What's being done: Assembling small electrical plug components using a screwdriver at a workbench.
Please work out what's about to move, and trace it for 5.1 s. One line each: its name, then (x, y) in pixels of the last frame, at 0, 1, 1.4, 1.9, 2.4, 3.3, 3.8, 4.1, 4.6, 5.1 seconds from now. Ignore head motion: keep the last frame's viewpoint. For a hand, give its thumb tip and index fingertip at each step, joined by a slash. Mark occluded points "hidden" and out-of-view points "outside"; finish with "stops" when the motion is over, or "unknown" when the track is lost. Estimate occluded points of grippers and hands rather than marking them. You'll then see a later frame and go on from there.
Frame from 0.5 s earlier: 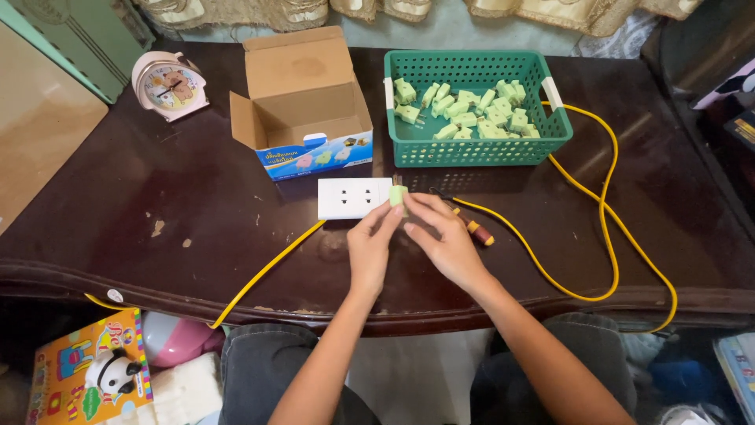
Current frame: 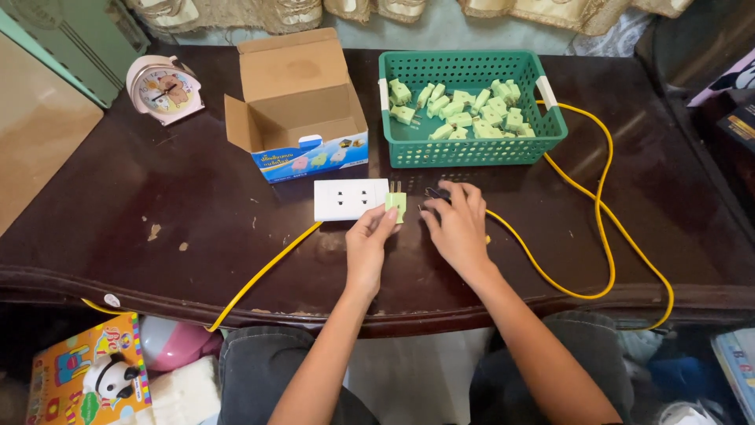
light green two-pin plug: (396, 205) (409, 216) (404, 212) (397, 206) (409, 211) (387, 198) (390, 199) (393, 201) (393, 202) (398, 207)
red and yellow screwdriver: (486, 238) (486, 238) (486, 238) (486, 238) (460, 232) (421, 222) (419, 220) (423, 220) (424, 221) (429, 228)
left hand: (396, 210)/(395, 202) (406, 217)/(414, 217) (399, 212)/(410, 212) (391, 205)/(402, 205) (401, 216)/(408, 215) (384, 207)/(386, 199) (388, 209)/(386, 201) (392, 210)/(392, 205) (393, 211)/(390, 204) (399, 216)/(396, 207)
right hand: (425, 216)/(428, 207) (410, 209)/(412, 207) (406, 215)/(406, 212) (404, 218)/(400, 210) (418, 203)/(416, 197) (410, 232)/(415, 216) (412, 217)/(405, 215) (423, 213)/(411, 215) (422, 223)/(422, 225) (415, 242)/(428, 213)

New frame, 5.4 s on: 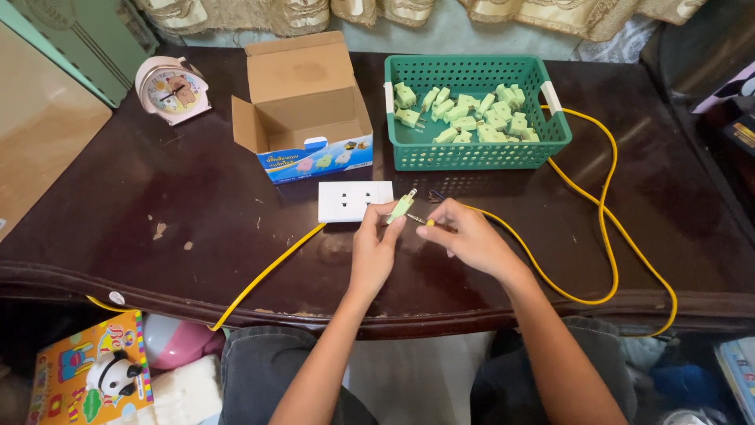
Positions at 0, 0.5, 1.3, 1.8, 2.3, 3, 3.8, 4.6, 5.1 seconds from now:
red and yellow screwdriver: (434, 226) (438, 228) (437, 228) (431, 225) (430, 223) (427, 225) (426, 230) (430, 243) (429, 241)
right hand: (424, 234)/(430, 229) (419, 236)/(429, 208) (416, 238)/(430, 216) (427, 212)/(434, 241) (423, 219)/(429, 237) (421, 222)/(424, 234) (412, 228)/(416, 236) (412, 227)/(414, 234) (416, 216)/(421, 239)

